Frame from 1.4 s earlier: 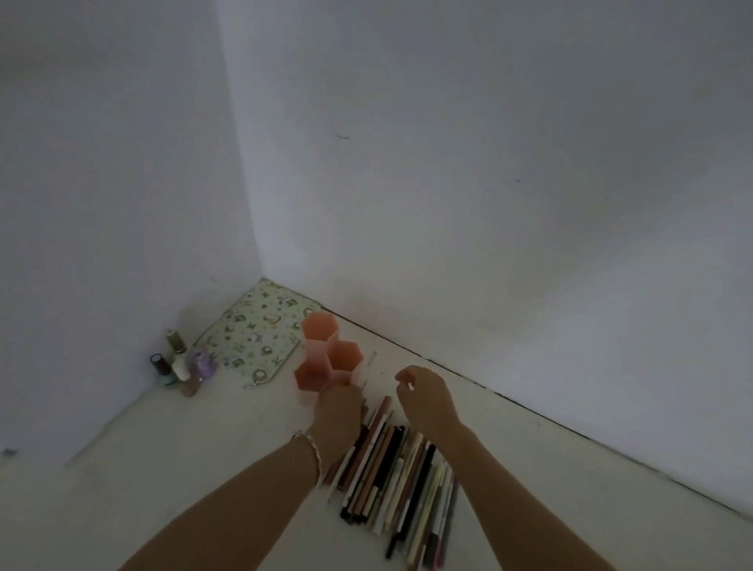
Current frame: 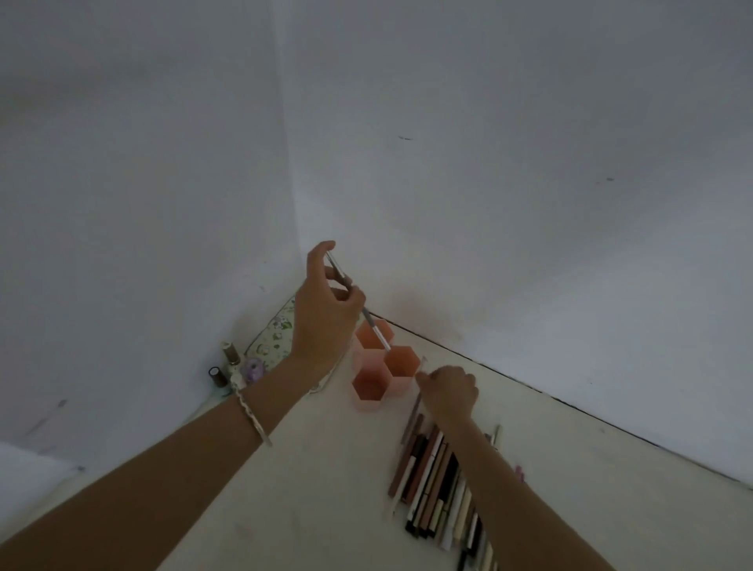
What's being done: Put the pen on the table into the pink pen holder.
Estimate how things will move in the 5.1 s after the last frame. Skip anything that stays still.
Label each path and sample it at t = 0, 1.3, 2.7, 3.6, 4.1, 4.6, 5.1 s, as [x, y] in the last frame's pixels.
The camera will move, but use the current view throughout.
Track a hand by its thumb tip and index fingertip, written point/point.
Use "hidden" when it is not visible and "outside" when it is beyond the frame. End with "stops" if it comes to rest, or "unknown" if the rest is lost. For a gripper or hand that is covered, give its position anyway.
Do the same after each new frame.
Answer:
silver and white pen: [359, 301] [375, 325] [375, 325] [375, 325] [375, 325] [375, 325] hidden
mauve slim pen: [412, 418] [380, 329] hidden hidden hidden hidden hidden
brown pen: [404, 459] hidden [364, 316] [371, 334] hidden hidden hidden
white pen with black cap: [405, 477] hidden [435, 331] hidden hidden hidden hidden
dark brown pen with white end: hidden hidden [411, 459] [422, 415] [427, 393] [413, 359] [359, 302]
white pen with beige cap: hidden hidden [424, 471] [424, 471] [424, 471] [420, 465] [463, 344]
left hand: [354, 286]/[335, 244] [418, 431]/[418, 423] [356, 307]/[362, 281] [398, 424]/[396, 406] [433, 383]/[443, 343] [418, 348]/[418, 308] [357, 289]/[345, 250]
right hand: [424, 373]/[431, 391] [481, 368]/[469, 359] [454, 304]/[460, 294] [476, 370]/[466, 364] [455, 404]/[455, 413] [436, 405]/[437, 416] [491, 298]/[485, 306]

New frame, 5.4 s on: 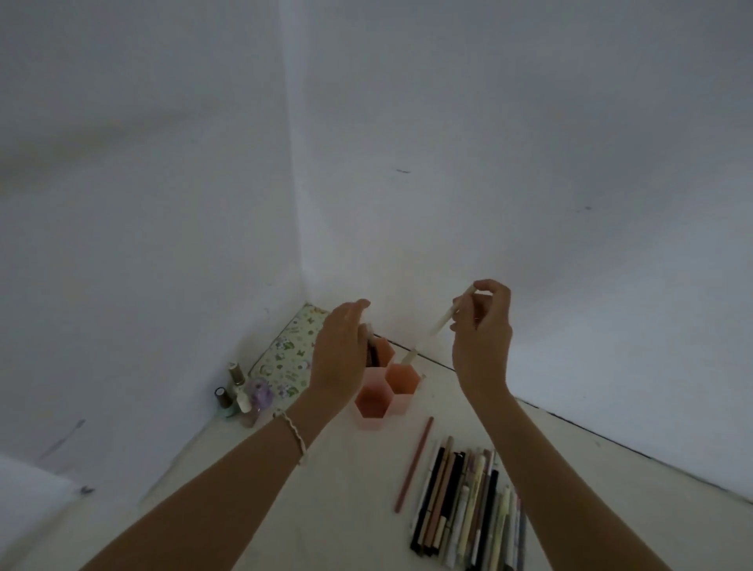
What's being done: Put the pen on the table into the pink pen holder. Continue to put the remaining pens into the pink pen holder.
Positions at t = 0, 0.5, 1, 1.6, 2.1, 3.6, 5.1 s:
white pen with beige cap: [438, 326] [389, 338] [389, 338] [389, 338] [389, 338] hidden hidden
reddish-brown slim pencil: [414, 464] [414, 464] [418, 428] [423, 373] [362, 329] hidden hidden
cream pen with dark bands: hidden hidden hidden [438, 484] [455, 339] hidden hidden
white slim pen: [424, 485] [424, 485] [424, 485] [424, 485] [424, 485] [446, 393] hidden
black slim pen: [428, 497] [428, 497] [428, 497] [428, 497] [428, 497] [415, 483] hidden
left hand: [355, 324]/[364, 299] [408, 353]/[424, 351] [431, 438]/[424, 410] [427, 371]/[427, 315] [365, 333]/[361, 302] [432, 395]/[428, 370] [416, 399]/[421, 399]
right hand: [471, 299]/[473, 286] [457, 355]/[456, 330] [483, 409]/[473, 398] [458, 417]/[454, 422] [502, 304]/[499, 303] [445, 426]/[447, 437] [456, 365]/[450, 346]

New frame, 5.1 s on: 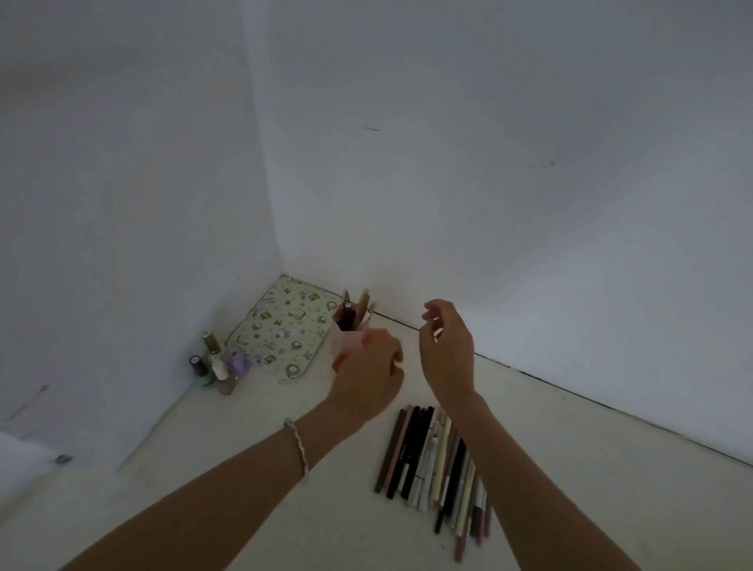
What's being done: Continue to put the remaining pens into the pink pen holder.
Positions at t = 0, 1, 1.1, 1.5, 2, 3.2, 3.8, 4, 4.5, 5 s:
olive-brown pen: [389, 451] [369, 326] [353, 312] [339, 294] hidden hidden hidden hidden hidden hidden
dusty pink pen: [397, 450] [397, 450] [402, 430] [416, 316] hidden hidden hidden hidden hidden hidden
black pen: [402, 452] [402, 452] [402, 452] [402, 452] [402, 452] [420, 356] [362, 310] [357, 307] [336, 279] [350, 311]
black pen with cream cap: hidden hidden hidden [423, 445] [423, 445] [423, 445] [423, 445] [426, 431] [446, 342] [386, 289]
left hand: [392, 360]/[397, 360] [367, 303]/[358, 284] [345, 291]/[333, 261] [338, 290]/[341, 265] [303, 294]/[316, 269] [415, 330]/[412, 301] [353, 291]/[344, 263] [343, 287]/[332, 260] [320, 264]/[300, 242] [317, 306]/[322, 284]
right hand: [430, 326]/[424, 308] [409, 402]/[422, 407] [409, 383]/[415, 392] [438, 285]/[442, 283] [371, 302]/[370, 302] [435, 389]/[447, 401] [422, 366]/[431, 370] [427, 388]/[436, 383] [448, 324]/[459, 303] [395, 282]/[406, 265]

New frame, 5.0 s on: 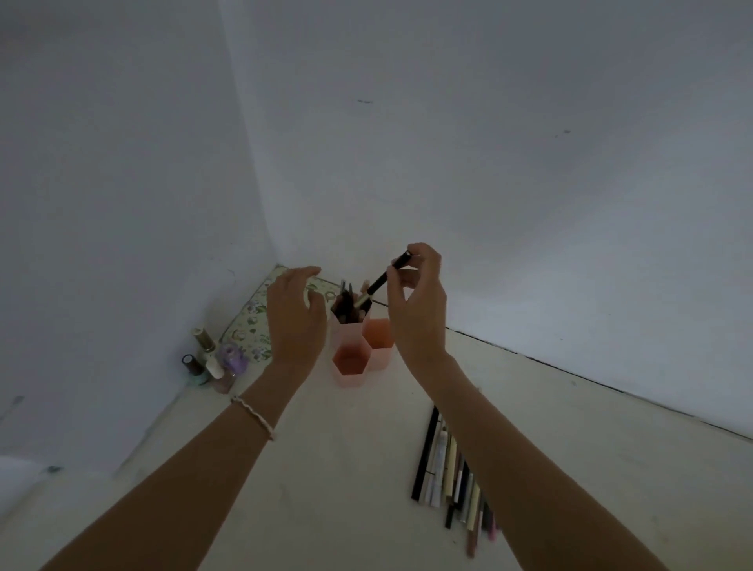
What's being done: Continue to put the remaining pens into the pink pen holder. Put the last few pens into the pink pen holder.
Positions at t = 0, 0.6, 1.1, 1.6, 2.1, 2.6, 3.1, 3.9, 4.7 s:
thick black pen: [425, 454] [425, 454] [424, 449] [426, 360] [379, 290] [352, 303] hidden hidden hidden
white pen with thin bands: hidden [433, 456] [433, 456] [433, 456] [430, 386] [418, 277] hidden hidden hidden
plain white pen: hidden hidden hidden [430, 463] [430, 463] [430, 463] [430, 463] [410, 341] hidden
white pen with black lettering: hidden hidden hidden hidden [422, 457] [422, 457] [422, 457] [418, 456] [409, 283]
left hand: [311, 298]/[317, 274] [423, 398]/[422, 387] [425, 419]/[421, 410] [429, 339]/[424, 328] [375, 273]/[348, 228] [334, 289]/[334, 274] [378, 327]/[378, 327] [413, 338]/[415, 306] [320, 287]/[322, 261]
right hand: [393, 269]/[405, 250] [467, 325]/[456, 305] [492, 369]/[476, 359] [442, 386]/[450, 392] [444, 341]/[444, 343] [461, 247]/[464, 240] [409, 296]/[402, 278] [408, 417]/[417, 400] [420, 275]/[430, 260]

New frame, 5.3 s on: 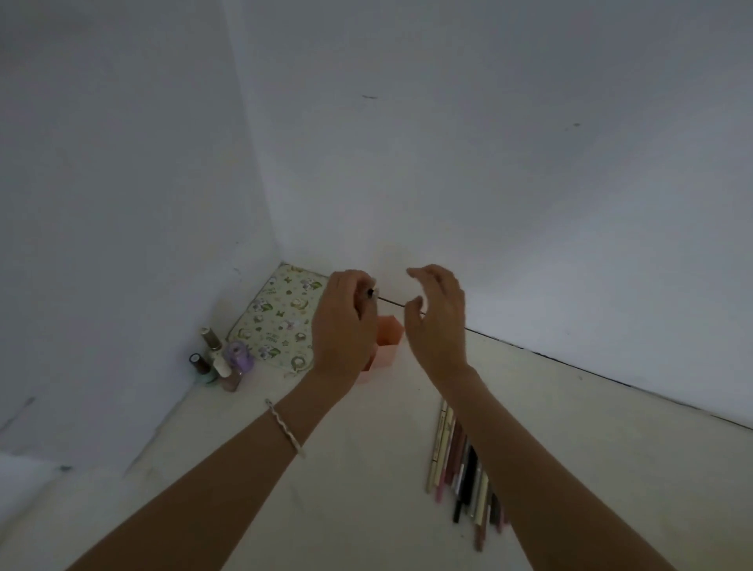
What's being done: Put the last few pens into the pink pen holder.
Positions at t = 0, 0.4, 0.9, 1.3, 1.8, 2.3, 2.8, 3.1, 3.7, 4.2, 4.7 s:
beige pen with dark bands: [437, 445] [444, 447] [442, 367] [437, 333] [344, 271] [358, 309] hidden hidden hidden hidden hidden
cream pen: [444, 445] [444, 445] [444, 445] [429, 440] [465, 332] [410, 286] [360, 306] hidden hidden hidden hidden
pink and silver pen: [447, 459] [447, 459] [447, 459] [447, 459] [447, 459] [447, 459] [447, 459] [447, 459] [442, 381] [402, 287] [418, 311]
rose-brown pen: [453, 447] [453, 447] [453, 447] [453, 447] [453, 447] [453, 447] [453, 447] [453, 447] [453, 447] [442, 380] [427, 310]
left hand: [364, 296]/[372, 284] [440, 410]/[437, 403] [442, 348]/[436, 340] [431, 316]/[417, 270] [339, 260]/[313, 222] [311, 289]/[313, 264] [311, 295]/[321, 272] [397, 327]/[399, 327] [437, 366]/[434, 323] [395, 275]/[390, 240] [364, 281]/[375, 250]
right hand: [419, 304]/[409, 275] [518, 343]/[501, 326] [494, 363]/[482, 352] [432, 387]/[433, 376] [472, 300]/[476, 287] [429, 268]/[439, 256] [373, 301]/[363, 287] [450, 314]/[445, 278] [464, 378]/[466, 382] [441, 344]/[444, 354] [440, 294]/[437, 293]

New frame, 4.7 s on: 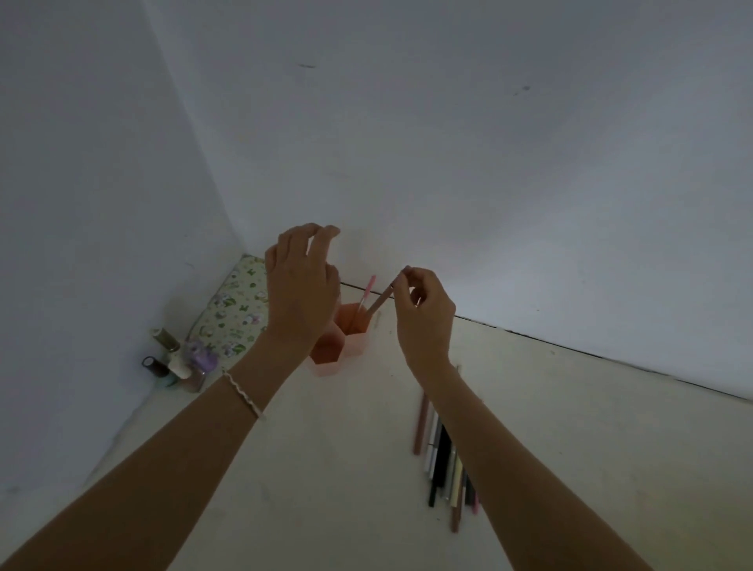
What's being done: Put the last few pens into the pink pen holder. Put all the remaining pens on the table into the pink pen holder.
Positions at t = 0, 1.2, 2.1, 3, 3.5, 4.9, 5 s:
rose-brown pen: [421, 418] [407, 319] [370, 312] hidden hidden hidden hidden
ivory slim pen: hidden [455, 400] [375, 317] [375, 317] [375, 317] hidden hidden
white pen with silver band: [432, 441] [432, 441] [432, 441] [369, 314] [362, 284] [359, 301] hidden
thick black pen: [442, 451] [442, 451] [442, 451] [379, 428] [420, 338] hidden hidden
grey and white slim pen: hidden hidden [415, 427] [415, 427] [415, 427] [417, 339] [394, 312]
lilac slim pen: hidden hidden [441, 444] [441, 444] [441, 444] [436, 434] [436, 407]
left hand: [322, 268]/[331, 235] [409, 308]/[410, 266] [355, 295]/[361, 285] [376, 305]/[366, 259] [361, 277]/[362, 256] [415, 319]/[416, 266] [388, 290]/[384, 242]
right hand: [403, 278]/[400, 276] [455, 366]/[463, 380] [389, 301]/[393, 292] [375, 390]/[378, 367] [427, 319]/[440, 295] [433, 380]/[440, 395] [432, 359]/[441, 380]

